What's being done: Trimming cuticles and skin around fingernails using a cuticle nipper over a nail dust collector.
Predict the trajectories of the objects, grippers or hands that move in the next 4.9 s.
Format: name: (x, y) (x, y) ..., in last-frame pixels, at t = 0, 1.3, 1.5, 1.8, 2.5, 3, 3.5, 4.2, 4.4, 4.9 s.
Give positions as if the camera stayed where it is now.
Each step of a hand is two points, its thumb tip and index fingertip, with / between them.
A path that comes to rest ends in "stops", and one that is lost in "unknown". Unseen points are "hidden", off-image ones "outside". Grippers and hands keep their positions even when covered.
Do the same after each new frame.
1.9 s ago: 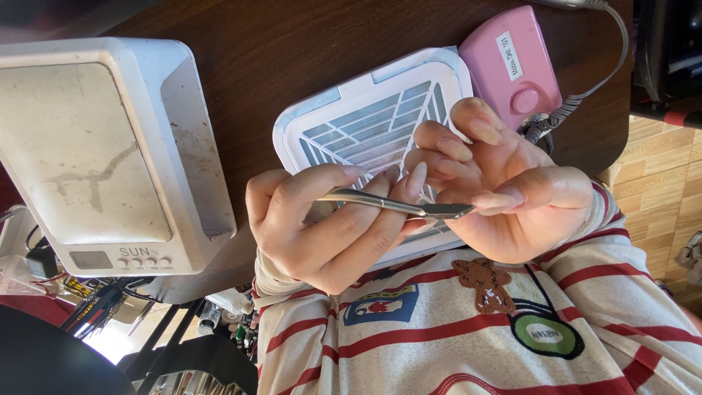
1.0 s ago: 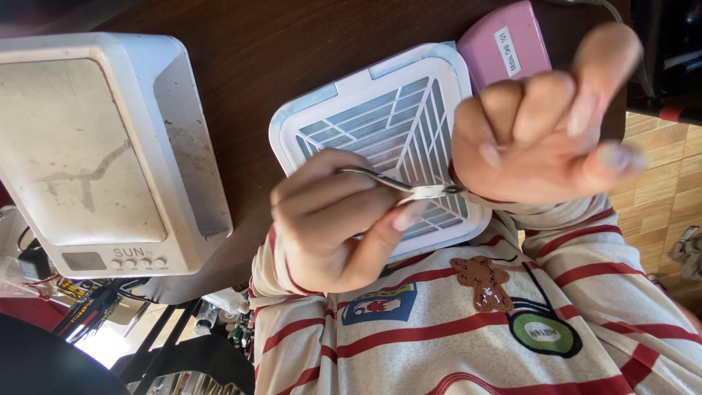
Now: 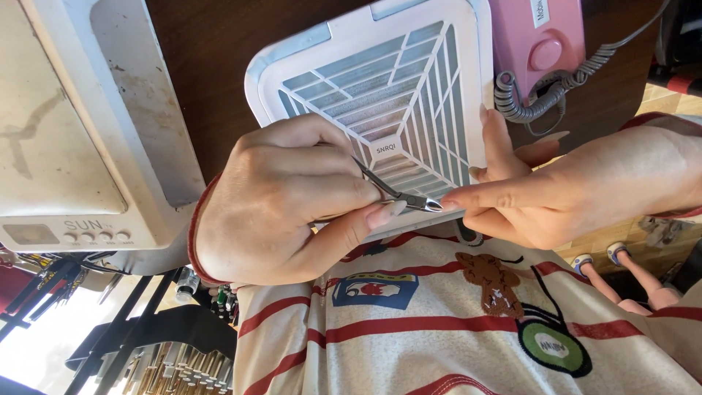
metal cuticle nipper: (388, 194) (390, 194) (390, 194) (390, 196) (384, 205) (388, 202) (390, 206) (391, 209) (386, 220) (387, 219)
left hand: (395, 206)/(362, 219) (394, 209)/(379, 219) (397, 210)/(379, 220) (400, 212)/(381, 219) (392, 223)/(369, 231) (395, 215)/(368, 224) (399, 226)/(369, 228) (402, 224)/(364, 234) (399, 241)/(362, 242) (390, 236)/(346, 234)
right hand: (503, 202)/(520, 175) (502, 230)/(533, 167) (506, 214)/(521, 165) (502, 224)/(536, 171) (510, 223)/(543, 182) (503, 232)/(541, 181) (500, 231)/(536, 195) (489, 236)/(539, 195) (494, 239)/(535, 195) (503, 255)/(541, 202)

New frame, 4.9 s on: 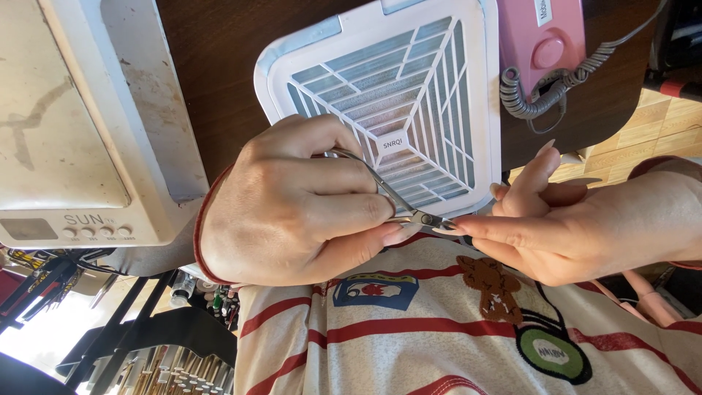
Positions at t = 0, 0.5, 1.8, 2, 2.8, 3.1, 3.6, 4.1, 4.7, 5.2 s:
metal cuticle nipper: (404, 208) (397, 229) (398, 215) (397, 212) (396, 212) (396, 212) (397, 216) (398, 215) (394, 202) (392, 224)
left hand: (408, 225)/(362, 225) (400, 249)/(372, 237) (406, 234)/(378, 237) (407, 226)/(363, 237) (399, 228)/(386, 230) (399, 227)/(381, 232) (402, 236)/(384, 236) (403, 234)/(386, 237) (402, 219)/(374, 228) (393, 249)/(381, 243)
right hand: (509, 251)/(546, 198) (492, 228)/(556, 189) (489, 225)/(569, 178) (509, 202)/(567, 176) (502, 205)/(571, 180) (506, 204)/(569, 186) (502, 208)/(555, 184) (484, 229)/(565, 183) (493, 207)/(562, 182) (496, 212)/(536, 182)

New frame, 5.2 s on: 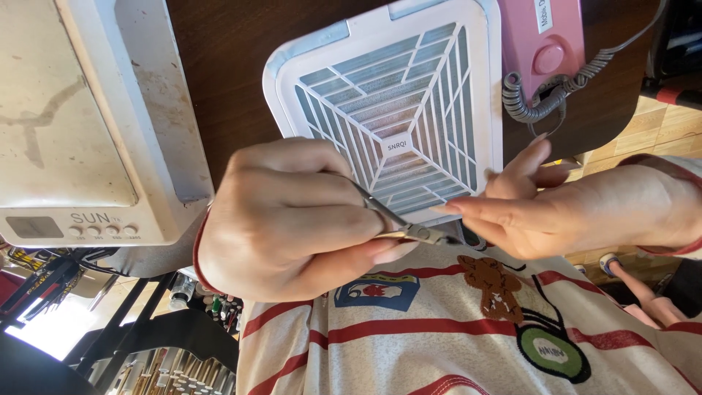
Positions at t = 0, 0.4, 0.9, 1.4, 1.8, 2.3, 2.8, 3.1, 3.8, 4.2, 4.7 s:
metal cuticle nipper: (397, 223) (370, 165) (422, 165) (438, 172) (415, 183) (405, 180) (411, 175) (414, 169) (413, 164) (416, 167) (416, 170)
left hand: (398, 246)/(386, 242) (395, 196)/(376, 171) (463, 173)/(422, 139) (477, 174)/(439, 150) (431, 178)/(416, 145) (432, 181)/(405, 141) (442, 174)/(418, 135) (451, 169)/(416, 127) (440, 165)/(411, 137) (439, 168)/(413, 138) (434, 171)/(416, 137)
right hand: (495, 215)/(534, 186) outside/(694, 9) (564, 141)/outside (545, 153)/outside outside outside outside/(614, 3) outside/(621, 11) outside/(637, 10) outside/(625, 18) outside/(612, 26)

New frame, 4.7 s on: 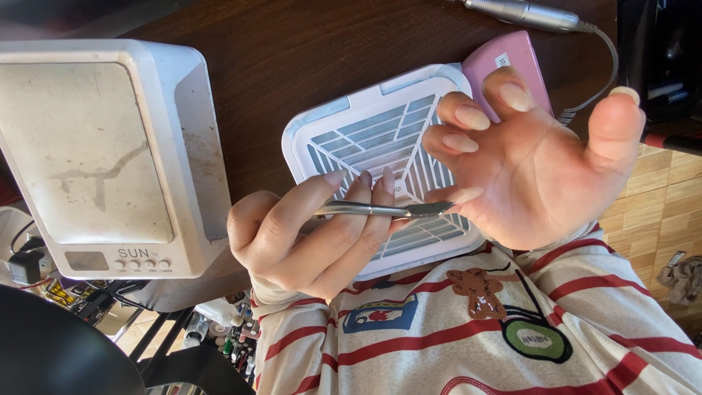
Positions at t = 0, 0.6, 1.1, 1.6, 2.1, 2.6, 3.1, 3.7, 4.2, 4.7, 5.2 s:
metal cuticle nipper: (387, 211) (387, 211) (388, 207) (350, 212) (309, 183) (410, 200) (431, 197) (445, 220) stops
left hand: (396, 211)/(390, 187) (387, 206)/(390, 180) (393, 203)/(390, 182) (378, 201)/(363, 190) (343, 190)/(320, 185) (416, 220)/(393, 230) (432, 214)/(415, 233) (444, 240)/(446, 240) (443, 242)/(442, 245) (443, 244)/(441, 250) (447, 242)/(447, 249)
right hand: (621, 106)/(518, 112) (618, 105)/(518, 114) (615, 115)/(518, 114) (610, 102)/(528, 103) (501, 182)/(552, 105) (593, 247)/(625, 190) (589, 284)/(650, 248) (584, 307)/outside (576, 311)/outside (588, 314)/outside (608, 312)/outside

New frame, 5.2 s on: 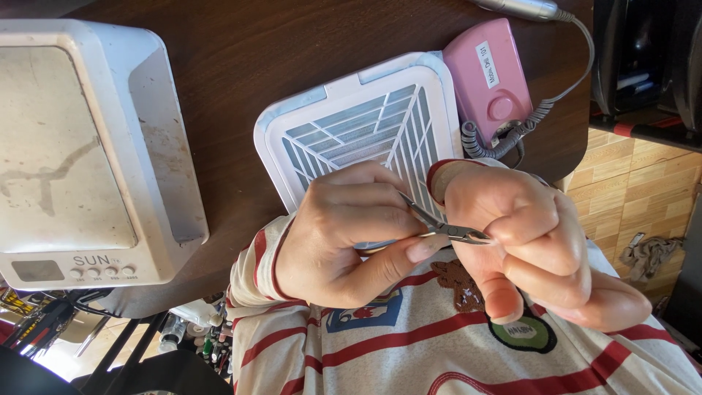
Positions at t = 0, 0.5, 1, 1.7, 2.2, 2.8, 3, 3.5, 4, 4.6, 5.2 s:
metal cuticle nipper: (428, 224) (422, 221) (427, 223) (425, 219) (429, 221) (431, 221) (429, 219) (426, 215) (422, 205) (409, 209) (405, 213)
left hand: (430, 242)/(430, 248) (427, 246)/(419, 240) (434, 246)/(421, 237) (426, 243)/(424, 238) (432, 244)/(422, 236) (438, 247)/(420, 238) (435, 243)/(432, 242) (430, 240)/(429, 230) (425, 229)/(424, 218) (417, 231)/(393, 219) (420, 207)/(407, 193)
right hand: (596, 312)/outside (588, 300)/outside (607, 301)/outside (606, 292)/outside (609, 287)/outside (644, 292)/outside (642, 278)/outside (653, 285)/outside (611, 264)/(633, 195) (620, 211)/(595, 171) (617, 178)/(578, 150)

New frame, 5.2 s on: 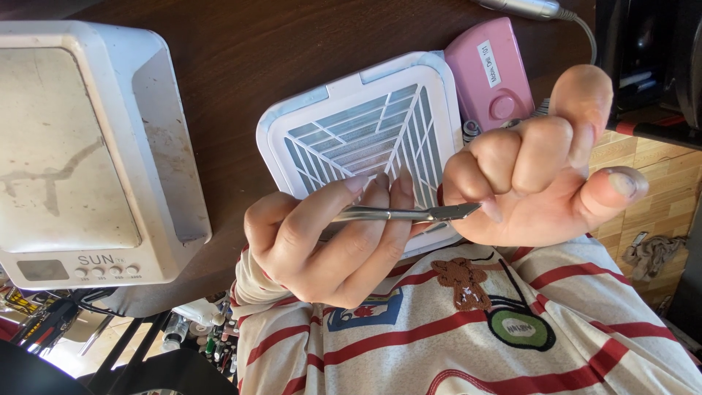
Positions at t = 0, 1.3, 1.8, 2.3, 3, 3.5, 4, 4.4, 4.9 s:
left hand: (420, 209)/(407, 195) (411, 230)/(411, 223) (411, 233)/(416, 220) (414, 235)/(416, 224) (414, 246)/(408, 232) (408, 238)/(407, 222) (408, 239)/(402, 225) (413, 232)/(391, 226) (429, 227)/(397, 217)
right hand: (619, 180)/(580, 152) (577, 273)/(644, 235) (561, 282)/(591, 247) (547, 282)/(587, 256) (536, 282)/(580, 271) (546, 286)/(586, 260) (540, 283)/(583, 261) (541, 288)/(575, 265) (573, 285)/(590, 250)

